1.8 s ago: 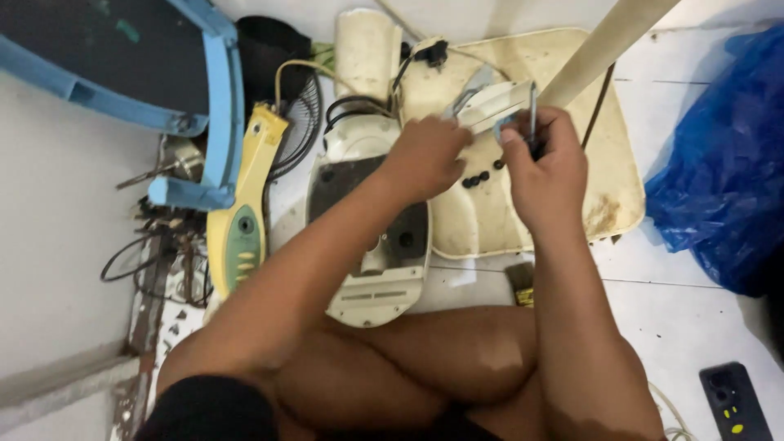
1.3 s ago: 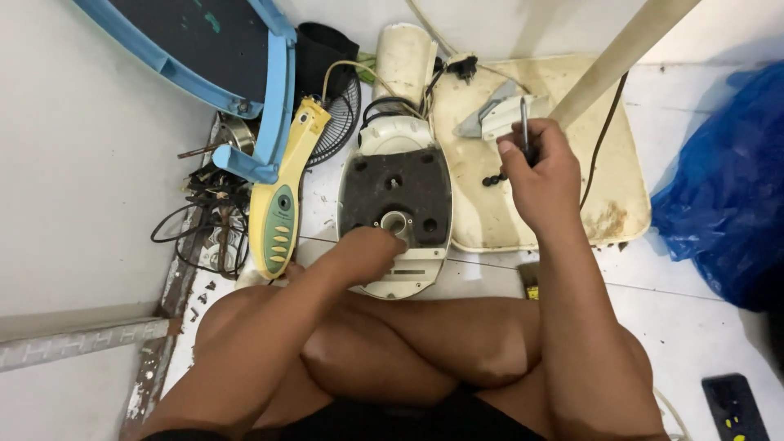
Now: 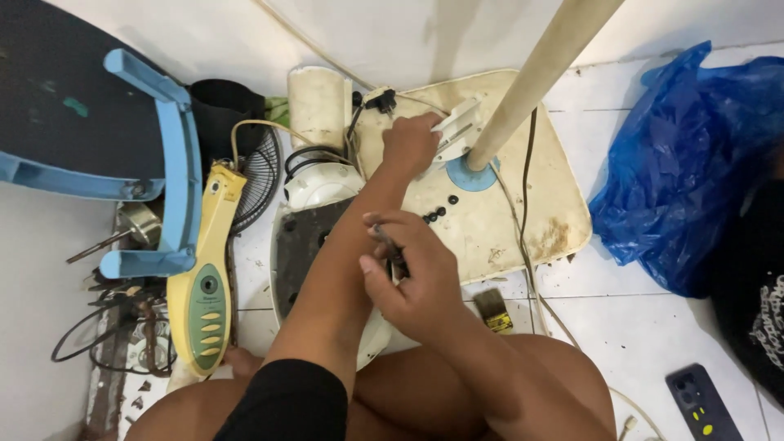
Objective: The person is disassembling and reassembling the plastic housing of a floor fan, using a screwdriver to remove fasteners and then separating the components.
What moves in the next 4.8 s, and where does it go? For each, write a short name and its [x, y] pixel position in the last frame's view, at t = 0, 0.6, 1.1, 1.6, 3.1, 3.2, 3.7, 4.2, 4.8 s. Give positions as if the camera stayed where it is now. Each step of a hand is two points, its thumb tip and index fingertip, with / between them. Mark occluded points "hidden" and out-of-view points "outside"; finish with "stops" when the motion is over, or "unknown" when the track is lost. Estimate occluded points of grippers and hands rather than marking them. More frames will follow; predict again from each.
black-handled screwdriver: [392, 255] [607, 239] outside outside [370, 239] [370, 242] [371, 253] [365, 264] [366, 301]
oval white fan base with black weight plate: [321, 251] [321, 251] [321, 251] [321, 251] [298, 268] [302, 265] [300, 263] [284, 277] [289, 313]
white slotted plastic cover: [456, 125] [407, 141] stops
right hand: [365, 255]/[369, 236] [548, 251]/[551, 225] outside outside [355, 252]/[379, 236] [350, 257]/[376, 243] [349, 266]/[359, 246] [344, 287]/[347, 248] [345, 331]/[352, 290]

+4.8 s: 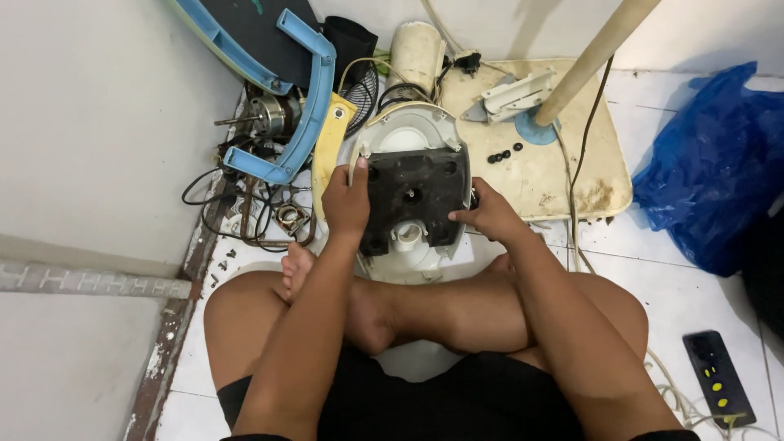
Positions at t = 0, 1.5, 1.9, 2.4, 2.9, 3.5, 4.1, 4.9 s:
black-handled screwdriver: [474, 198] [484, 197] [485, 192] [484, 192] [483, 195] [486, 193] [487, 196] [412, 199]
left hand: [361, 161]/[360, 176] [391, 166]/[369, 175] [390, 165]/[370, 173] [388, 163]/[371, 172] [382, 159]/[373, 172] [379, 159]/[374, 173] [376, 160]/[375, 172] [371, 160]/[377, 170]
right hand: [453, 217]/[462, 191] [479, 202]/[497, 194] [479, 197]/[498, 204] [479, 203]/[493, 193] [481, 202]/[494, 185] [485, 203]/[498, 184] [489, 212]/[496, 200] [411, 209]/[421, 197]

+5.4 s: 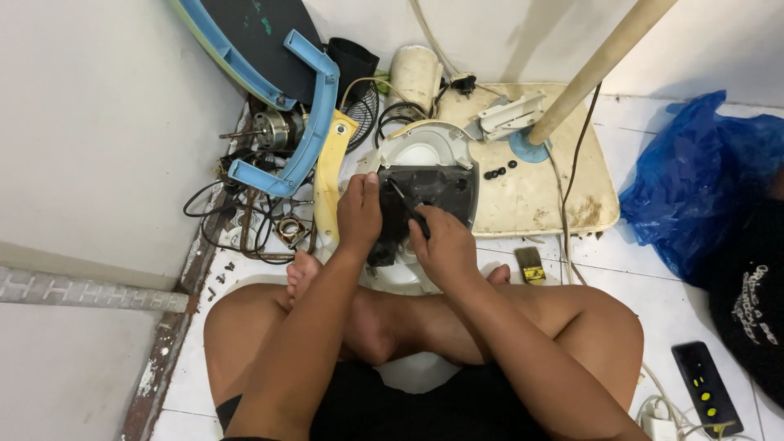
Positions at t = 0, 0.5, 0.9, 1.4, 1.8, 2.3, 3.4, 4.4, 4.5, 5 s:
right hand: [412, 222]/[418, 211] [412, 220]/[420, 211] [406, 213]/[419, 207] [405, 222]/[407, 204] [405, 212]/[424, 212] [412, 221]/[419, 204] [416, 213]/[421, 209] [416, 212]/[421, 192] [418, 207]/[421, 193] [413, 217]/[423, 193]

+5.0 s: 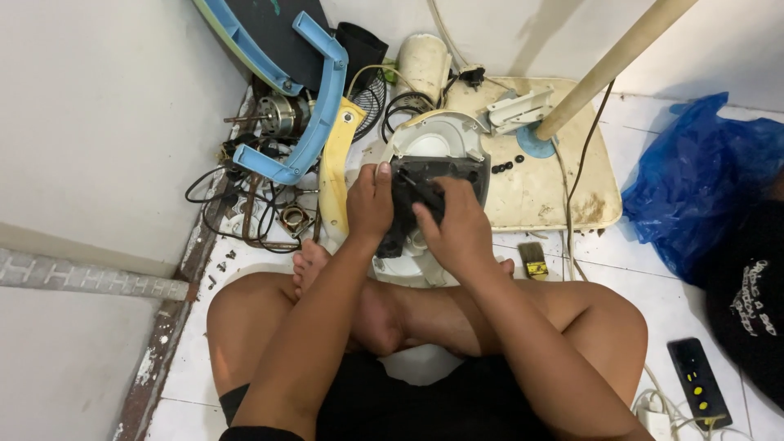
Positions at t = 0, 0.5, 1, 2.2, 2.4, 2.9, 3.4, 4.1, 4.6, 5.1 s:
black-handled screwdriver: [425, 196] [423, 194] [417, 193] [491, 216] [486, 229] [471, 236] [470, 234] [471, 231] [473, 231] [466, 231]
oval white fan base with black weight plate: [431, 196] [431, 195] [429, 195] [410, 188] [404, 187] [407, 189] [407, 189] [407, 187] [413, 189] [405, 186]
left hand: [384, 165]/[385, 174] [382, 164]/[384, 175] [380, 165]/[383, 175] [370, 159]/[357, 166] [361, 158]/[349, 168] [366, 161]/[354, 168] [364, 161]/[354, 168] [362, 162]/[353, 169] [371, 162]/[360, 169] [361, 163]/[351, 168]
right hand: [423, 208]/[435, 183] [427, 206]/[424, 185] [430, 212]/[424, 187] [497, 235]/[498, 214] [492, 243]/[491, 224] [478, 249]/[476, 235] [476, 244]/[474, 234] [470, 239]/[471, 225] [469, 230]/[480, 239] [469, 239]/[470, 229]

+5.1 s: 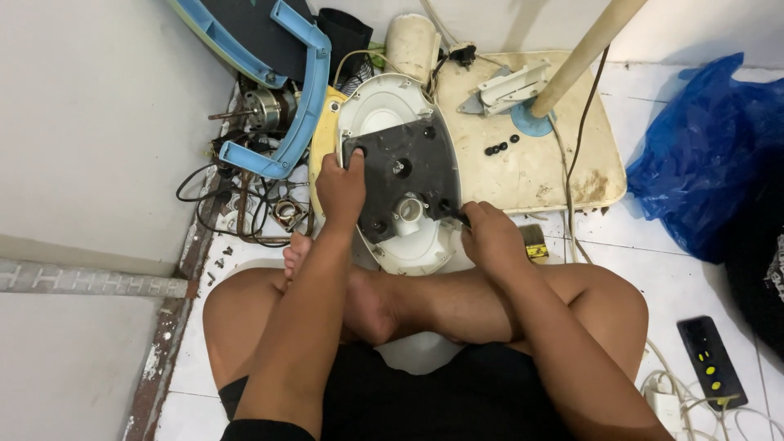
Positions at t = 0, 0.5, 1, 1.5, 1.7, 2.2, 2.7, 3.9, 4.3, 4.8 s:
black-handled screwdriver: [462, 217] [467, 207] [470, 207] [468, 204] [468, 204] [468, 205] [467, 203] [414, 232] [410, 234] [404, 237]
right hand: [466, 225]/[467, 215] [466, 215]/[475, 196] [466, 210]/[478, 193] [469, 208]/[478, 188] [471, 209]/[483, 180] [467, 212]/[482, 187] [470, 209]/[478, 192] [420, 239]/[424, 229] [414, 240]/[420, 230] [409, 246]/[413, 237]

